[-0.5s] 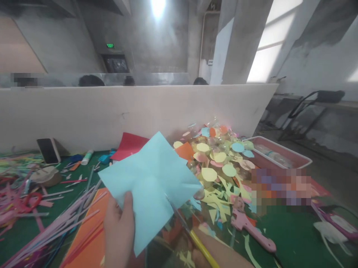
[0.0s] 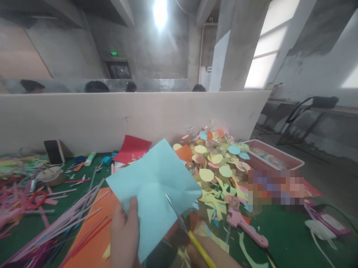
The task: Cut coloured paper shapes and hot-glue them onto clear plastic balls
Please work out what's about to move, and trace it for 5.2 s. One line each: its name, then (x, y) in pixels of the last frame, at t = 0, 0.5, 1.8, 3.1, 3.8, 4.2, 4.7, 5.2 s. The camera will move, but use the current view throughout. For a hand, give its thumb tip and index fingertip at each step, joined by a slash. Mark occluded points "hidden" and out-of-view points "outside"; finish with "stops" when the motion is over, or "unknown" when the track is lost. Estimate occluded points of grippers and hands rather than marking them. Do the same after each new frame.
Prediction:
light blue paper sheet: (155, 194) (158, 216) (141, 259) outside outside outside outside outside
yellow-handled scissors: (189, 232) (194, 261) hidden outside outside outside outside outside
left hand: (136, 195)/(134, 195) (136, 222)/(133, 227) outside/(105, 257) outside/(118, 258) outside/(123, 256) outside/(125, 261) outside outside
right hand: (181, 255)/(185, 257) outside unknown

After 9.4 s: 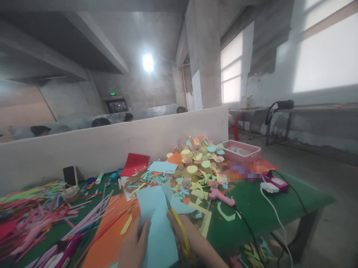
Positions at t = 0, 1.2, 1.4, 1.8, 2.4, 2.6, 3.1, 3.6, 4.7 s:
light blue paper sheet: (157, 223) (156, 222) (162, 236) (171, 253) (184, 255) (191, 261) (192, 253) (176, 224) (161, 213)
yellow-handled scissors: (174, 214) (182, 205) (182, 202) (187, 201) stops
left hand: (149, 220)/(147, 217) (152, 217)/(151, 215) (156, 217)/(155, 215) (167, 218)/(165, 214) (172, 225)/(174, 215) (175, 230)/(181, 231) (173, 232)/(177, 241) (159, 227)/(159, 230) (154, 220)/(151, 229)
right hand: (166, 211)/(168, 229) (186, 205)/(189, 202) (184, 199)/(182, 199) (171, 214)/(175, 223) (175, 230)/(175, 237) (177, 232)/(176, 240) (188, 223)/(189, 230) (197, 201)/(197, 207) (196, 205)/(194, 204)

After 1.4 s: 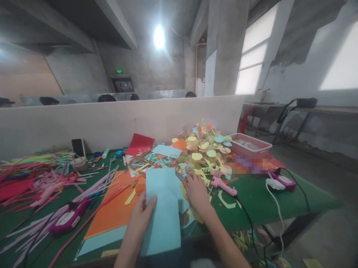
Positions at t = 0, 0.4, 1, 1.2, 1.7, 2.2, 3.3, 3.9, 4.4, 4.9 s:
light blue paper sheet: (162, 211) (170, 227) (183, 230) (189, 236) (190, 230) (176, 202) (163, 191) (161, 192) (162, 191) (163, 165)
left hand: (158, 194)/(156, 192) (169, 196)/(166, 192) (174, 204)/(176, 195) (176, 207)/(181, 209) (173, 209)/(176, 217) (160, 203)/(159, 206) (156, 196)/(152, 204) (153, 197)/(150, 203) (153, 198)/(151, 203) unknown
right hand: (185, 182)/(183, 181) (173, 193)/(176, 202) (176, 208)/(176, 213) (178, 210)/(176, 217) (189, 203)/(189, 209) (198, 185)/(198, 190) (196, 189)/(194, 188) (198, 184)/(195, 186) (190, 150)/(188, 151) (190, 166)/(190, 168)

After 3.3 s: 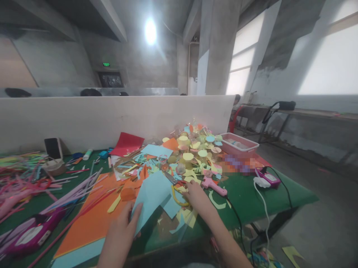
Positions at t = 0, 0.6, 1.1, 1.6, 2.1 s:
light blue paper sheet: (151, 197) (150, 197) (150, 196) (152, 169) (154, 142)
right hand: (187, 191)/(185, 190) (190, 187)/(186, 188) (181, 151)/(179, 152) (181, 168)/(181, 170) (191, 178)/(187, 178)

